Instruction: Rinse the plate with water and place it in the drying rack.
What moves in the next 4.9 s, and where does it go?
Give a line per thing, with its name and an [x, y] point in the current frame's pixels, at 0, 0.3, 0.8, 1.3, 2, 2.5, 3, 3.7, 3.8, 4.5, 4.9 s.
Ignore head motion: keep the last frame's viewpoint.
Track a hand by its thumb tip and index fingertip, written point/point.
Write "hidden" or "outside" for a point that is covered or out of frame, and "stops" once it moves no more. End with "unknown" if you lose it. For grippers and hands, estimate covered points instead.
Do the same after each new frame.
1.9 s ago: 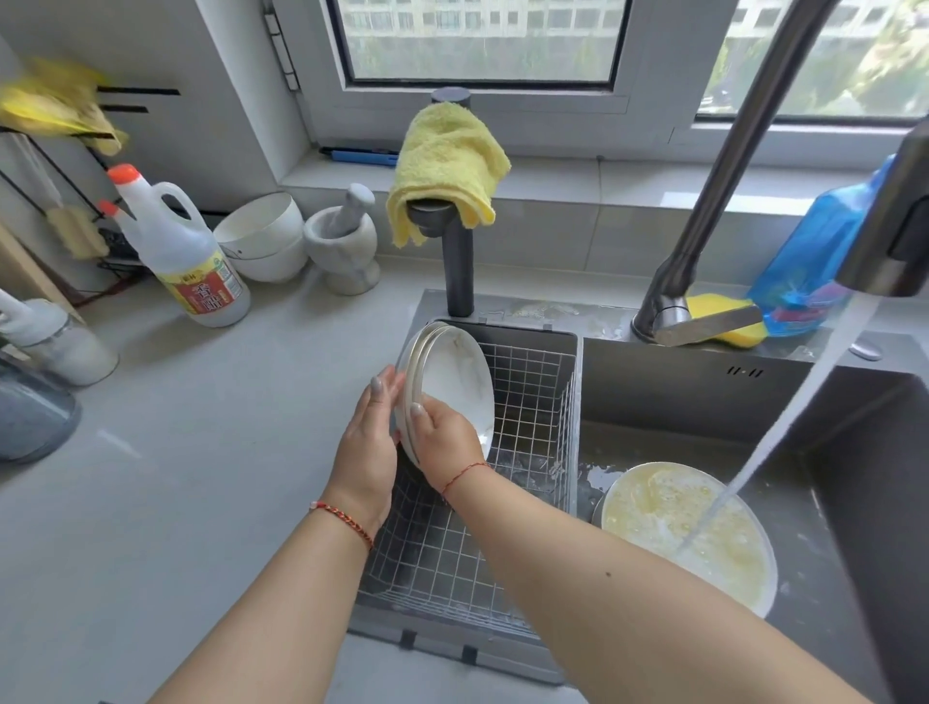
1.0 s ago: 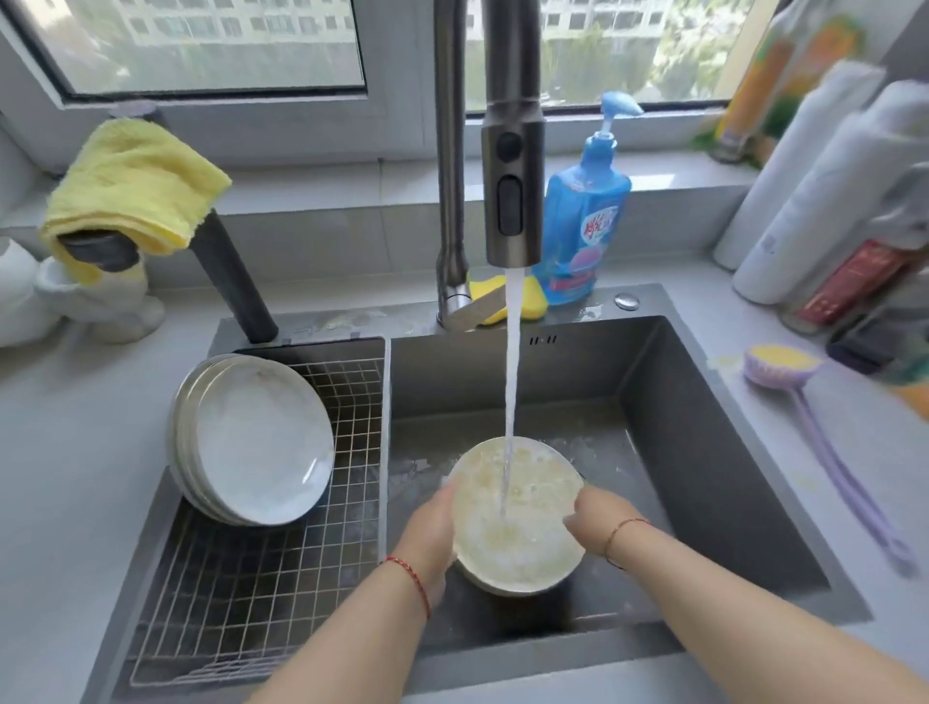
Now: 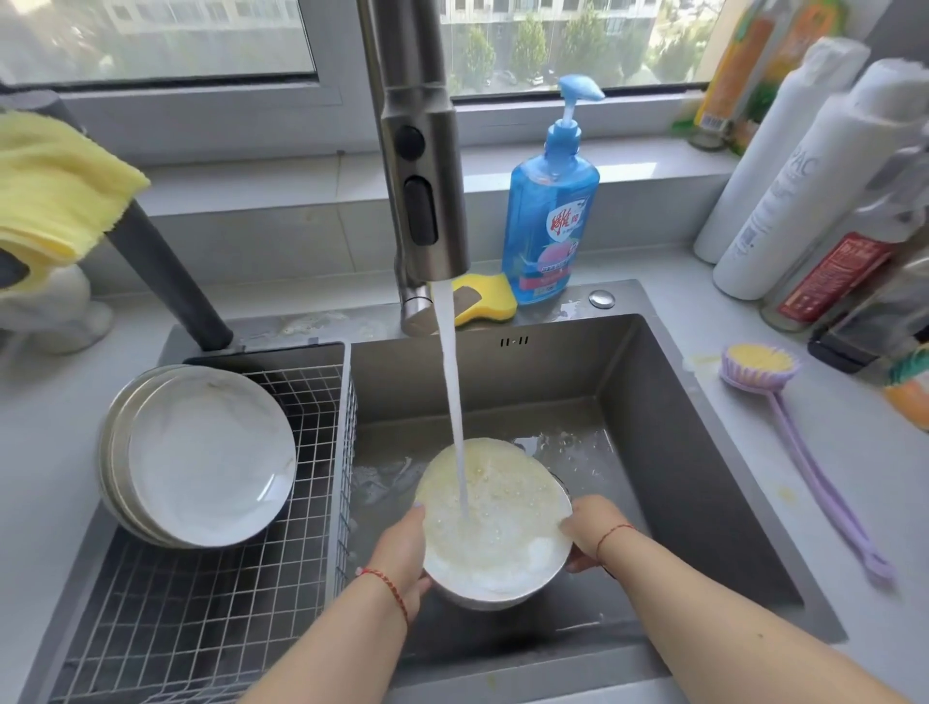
white gold-rimmed plate: [492, 518] [498, 519] [475, 493] [489, 499] [440, 500] [480, 510] [489, 496] [434, 457] [432, 466] [504, 492] [442, 515]
left hand: [426, 506]/[435, 514] [423, 514]/[439, 514] [392, 485]/[430, 476] [397, 476]/[427, 467] [384, 444]/[399, 444] [469, 418]/[433, 428] [439, 429]/[450, 449] [350, 416]/[367, 417] [350, 424]/[363, 426] [429, 518]/[420, 525] [402, 456]/[421, 473]
right hand: [562, 531]/[559, 535] [579, 528]/[570, 527] [537, 496]/[545, 486] [423, 529]/[393, 485] [459, 585]/[444, 540] [480, 536]/[476, 540] [522, 512]/[499, 488] [509, 459]/[478, 433] [507, 463]/[477, 434] [558, 463]/[536, 442] [445, 563]/[428, 544]

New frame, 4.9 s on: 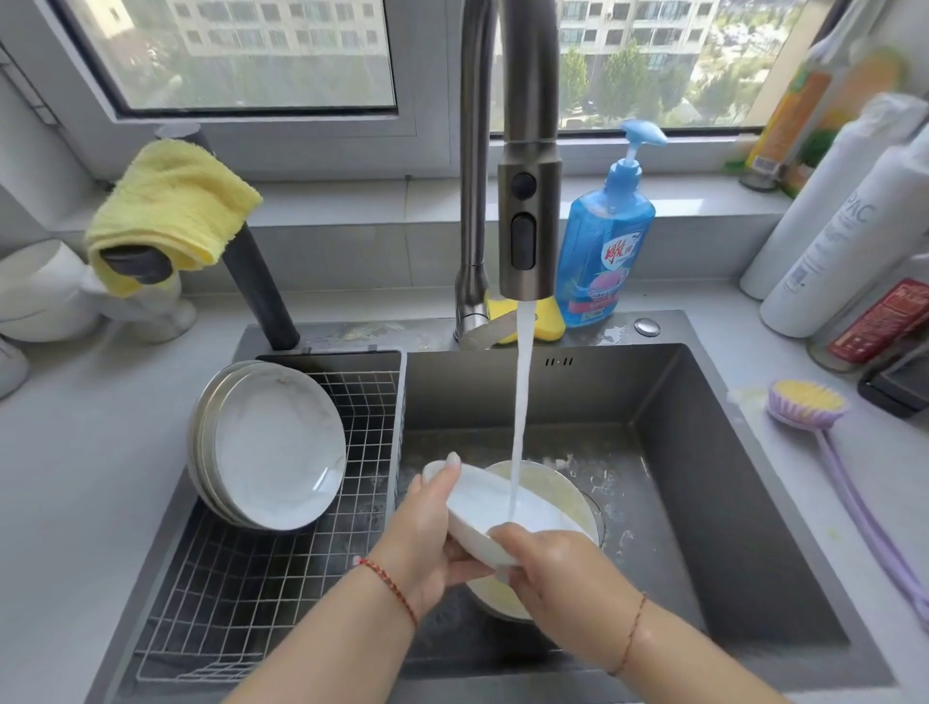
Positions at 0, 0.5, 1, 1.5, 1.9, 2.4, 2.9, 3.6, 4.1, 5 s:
white gold-rimmed plate: [501, 515] [484, 510] [441, 465] [458, 442] [341, 420] [287, 435] [270, 435] [287, 446] stops
white gold-rimmed plate: [544, 515] [544, 515] [544, 515] [544, 515] [544, 515] [544, 515] [544, 515] [544, 515] [518, 539] [527, 532]
left hand: [459, 459]/[473, 478] [420, 440]/[410, 406] [400, 400]/[378, 367] [360, 402]/[402, 379] [212, 415]/[291, 386] [129, 421]/[176, 401] [140, 422]/[190, 400] [212, 413]/[245, 391] [448, 497]/[463, 517] [457, 513]/[471, 532]
right hand: [497, 563]/[481, 544] [435, 484]/[432, 434] [432, 557]/[419, 528] [452, 491]/[439, 484] [321, 462]/[320, 464] [274, 453]/[281, 484] [224, 456]/[231, 488] [275, 480]/[272, 476] [573, 520]/[584, 537] [597, 526]/[603, 522]

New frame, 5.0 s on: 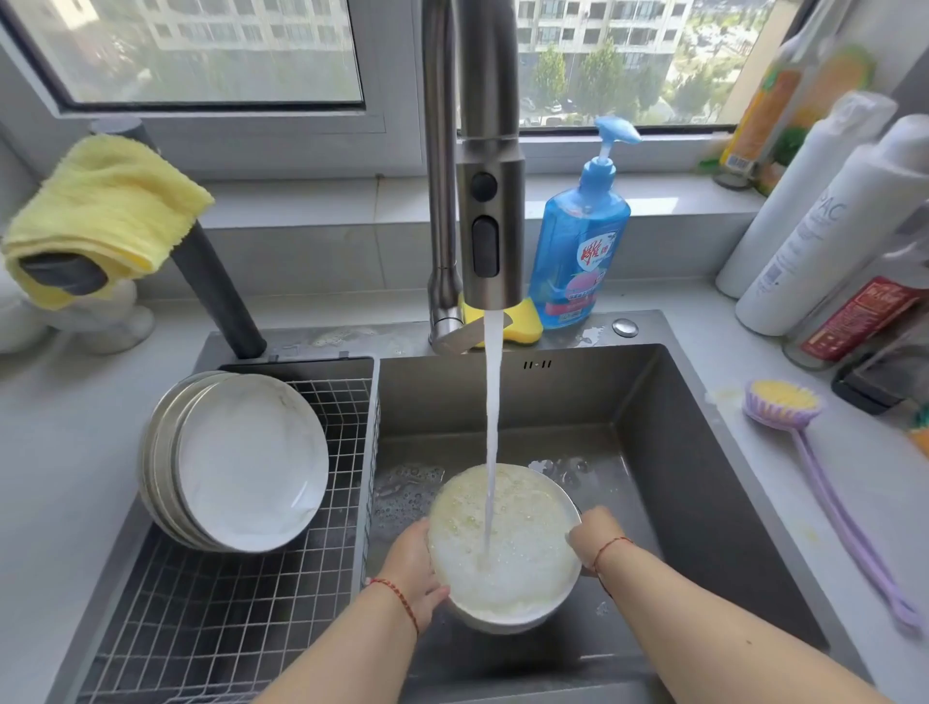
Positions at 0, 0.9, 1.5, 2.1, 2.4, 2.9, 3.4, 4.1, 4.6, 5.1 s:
white gold-rimmed plate: [505, 543] [508, 516] [514, 533] [481, 516] [513, 520] [514, 525] [530, 547] [505, 512] [491, 502] [494, 511]
left hand: [434, 526]/[449, 543] [445, 525]/[443, 489] [433, 512]/[448, 492] [417, 493]/[424, 470] [436, 492]/[455, 472] [447, 496]/[469, 474] [491, 453]/[493, 482] [431, 480]/[450, 499] [420, 489]/[428, 483] [424, 516]/[419, 514]
right hand: [578, 532]/[583, 528] [589, 529]/[578, 500] [444, 543]/[434, 509] [474, 606]/[462, 564] [446, 531]/[429, 480] [510, 632]/[478, 547] [533, 582]/[530, 564] [538, 519]/[513, 486] [551, 497]/[528, 474] [533, 490]/[517, 481]

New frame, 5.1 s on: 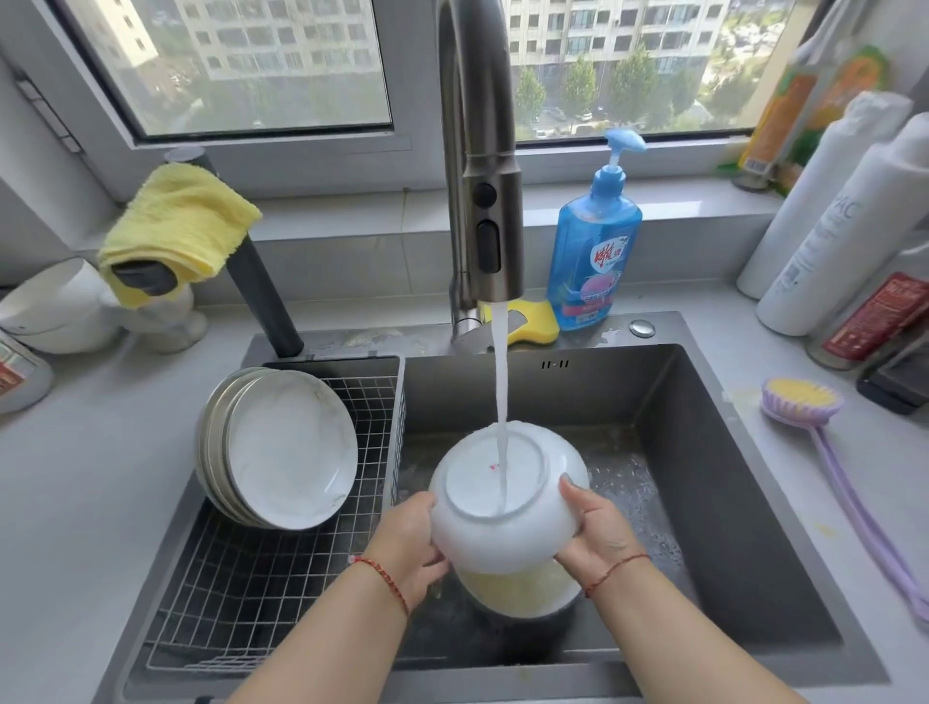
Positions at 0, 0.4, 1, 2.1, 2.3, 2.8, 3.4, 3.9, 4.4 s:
white gold-rimmed plate: [508, 496] [487, 511] [505, 516] [459, 481] [437, 457] [307, 431] [293, 437] [304, 439] [303, 449]
left hand: [443, 500]/[440, 500] [467, 455]/[469, 469] [452, 503]/[472, 479] [367, 444]/[392, 443] [323, 446]/[354, 441] [171, 423]/[204, 399] [174, 431]/[210, 421] [179, 424]/[217, 412] [438, 502]/[446, 497]
right hand: [546, 479]/[532, 472] [475, 561]/[476, 552] [484, 483]/[472, 448] [440, 524]/[435, 512] [403, 501]/[399, 491] [264, 457]/[273, 464] [233, 453]/[239, 484] [231, 458]/[232, 461] [505, 529]/[501, 545]

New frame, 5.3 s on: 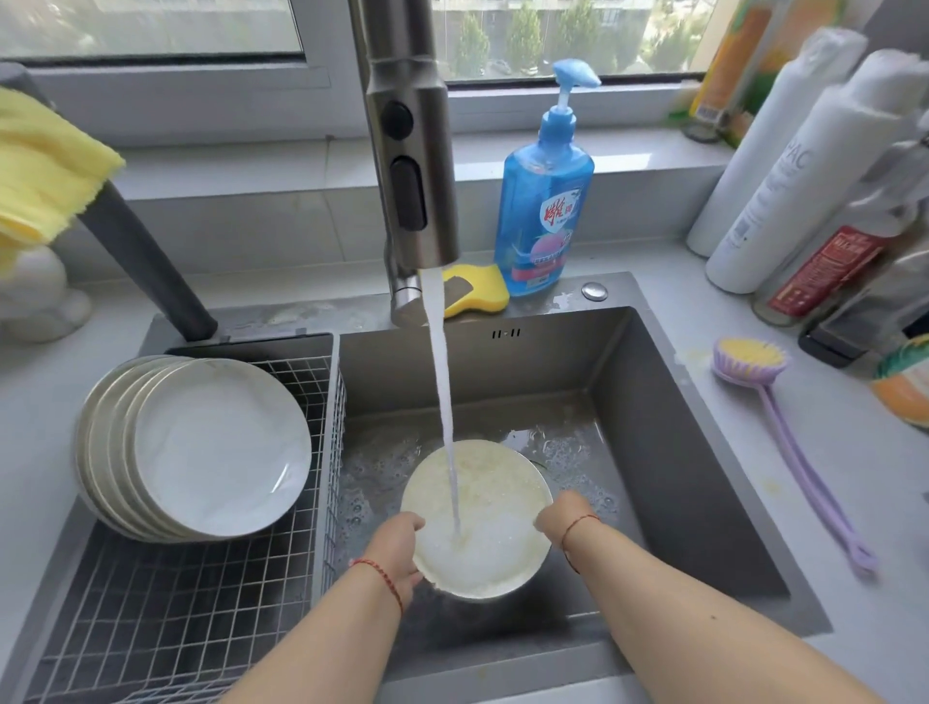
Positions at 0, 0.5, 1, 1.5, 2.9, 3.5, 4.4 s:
white gold-rimmed plate: [476, 518] [486, 515] [482, 495] [477, 491] [466, 497] [472, 502] [472, 481]
left hand: [422, 525]/[414, 525] [417, 540]/[431, 539] [412, 503]/[429, 490] [396, 486]/[415, 477] [389, 466]/[410, 464] [444, 438]/[443, 435] [392, 453]/[412, 461]
right hand: [548, 520]/[551, 515] [575, 516]/[545, 514] [565, 488]/[547, 461] [427, 551]/[408, 528] [486, 511]/[484, 499] [474, 542]/[470, 537] [549, 482]/[515, 447]

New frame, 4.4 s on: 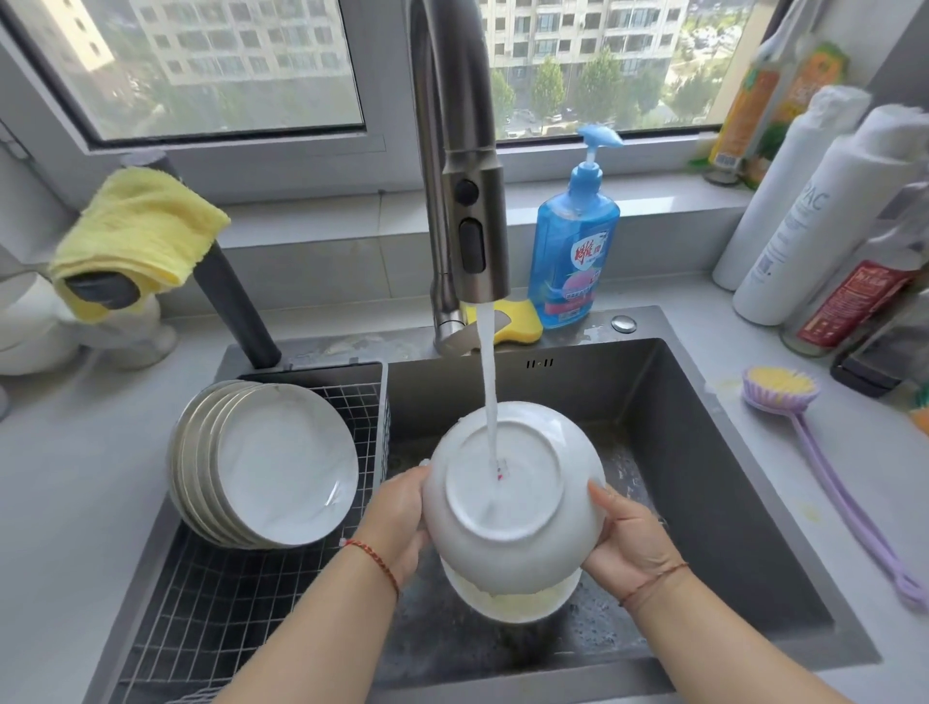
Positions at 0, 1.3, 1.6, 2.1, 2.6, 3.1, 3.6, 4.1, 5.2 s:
white gold-rimmed plate: [512, 496] [513, 492] [531, 507] [481, 521] [469, 523] [403, 488] [334, 477] [230, 452] [227, 456]
left hand: [438, 470]/[456, 478] [434, 481]/[445, 469] [455, 521]/[462, 529] [444, 475]/[455, 485] [417, 461]/[432, 453] [394, 420]/[385, 402] [269, 443]/[309, 442] [150, 461]/[194, 438] [220, 451]/[257, 433]
right hand: [587, 494]/[553, 466] [592, 488]/[559, 464] [584, 483]/[564, 471] [468, 567]/[480, 565] [464, 515]/[452, 488] [435, 577]/[415, 559] [364, 514]/[359, 504] [249, 473]/[258, 500] [277, 516]/[278, 496]

